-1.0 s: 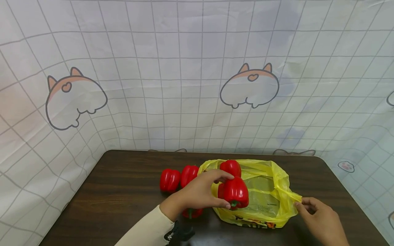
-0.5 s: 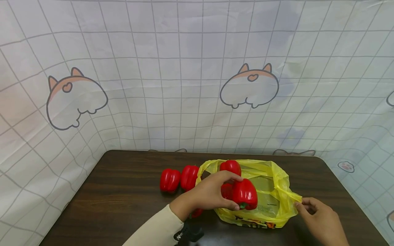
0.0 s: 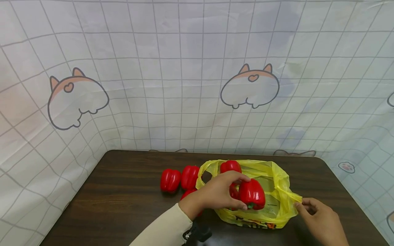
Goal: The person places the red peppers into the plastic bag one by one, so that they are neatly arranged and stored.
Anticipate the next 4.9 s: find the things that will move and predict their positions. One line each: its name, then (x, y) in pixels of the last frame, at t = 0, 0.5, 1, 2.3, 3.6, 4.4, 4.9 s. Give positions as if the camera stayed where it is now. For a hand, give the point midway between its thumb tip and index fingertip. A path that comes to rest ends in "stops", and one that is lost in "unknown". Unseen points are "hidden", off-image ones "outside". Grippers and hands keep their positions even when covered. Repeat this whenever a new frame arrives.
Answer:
left hand: (245, 191) (248, 192) (249, 194) (238, 194) (194, 188) (171, 178) (169, 176)

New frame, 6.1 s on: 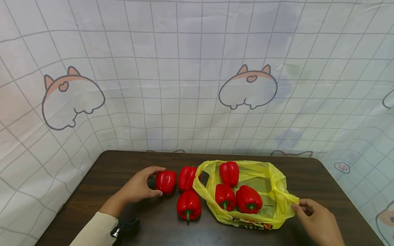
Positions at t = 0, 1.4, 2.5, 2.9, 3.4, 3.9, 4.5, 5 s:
red bell pepper: (166, 182) (185, 163) (214, 166) (221, 168) (231, 168) (241, 168) (248, 170) (251, 171)
left hand: (165, 178) (182, 163) (209, 165) (217, 166) (227, 166) (236, 167) (244, 168) (247, 169)

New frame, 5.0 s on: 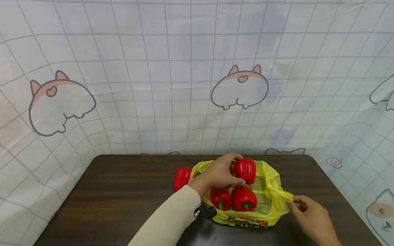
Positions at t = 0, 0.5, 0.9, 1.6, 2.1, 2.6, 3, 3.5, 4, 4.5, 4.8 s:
red bell pepper: (245, 171) (242, 171) (238, 175) (235, 178) stops
left hand: (241, 169) (240, 169) (235, 171) (233, 173) (228, 171) (212, 171) (195, 177) (182, 182) (179, 191) (179, 199) (179, 201)

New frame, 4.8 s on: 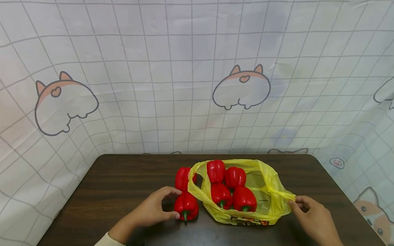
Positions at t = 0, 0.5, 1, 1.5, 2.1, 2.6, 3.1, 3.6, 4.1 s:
red bell pepper: (187, 206) (188, 208) (188, 208) (187, 212) (187, 212) (199, 204) (211, 198) (220, 194) (228, 191)
left hand: (181, 201) (182, 202) (184, 203) (184, 205) (184, 207) (195, 200) (206, 193) (216, 189) (223, 187)

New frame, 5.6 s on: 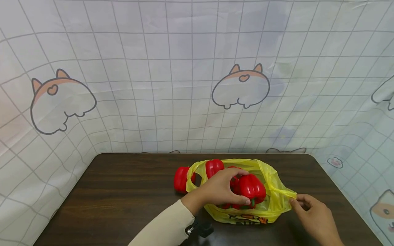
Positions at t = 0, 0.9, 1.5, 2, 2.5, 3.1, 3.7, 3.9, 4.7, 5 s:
red bell pepper: (252, 189) (260, 189) (266, 192) (269, 196) (267, 202) stops
left hand: (246, 184) (256, 185) (261, 187) (263, 191) (264, 192) (249, 186) (226, 179) (218, 177) (187, 171) (181, 172)

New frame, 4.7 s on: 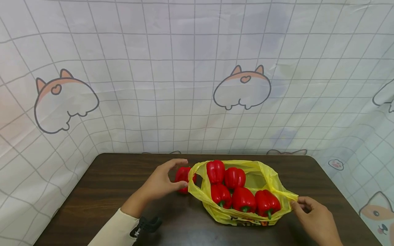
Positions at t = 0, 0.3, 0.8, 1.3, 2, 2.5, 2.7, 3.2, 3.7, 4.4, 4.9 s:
red bell pepper: (183, 178) (183, 178) (183, 178) (183, 179) (182, 177) (177, 169) (179, 166) (198, 167) (216, 170) (235, 175) (239, 175)
left hand: (188, 171) (182, 173) (180, 175) (183, 177) (180, 174) (175, 167) (177, 165) (194, 166) (211, 169) (228, 173) (234, 172)

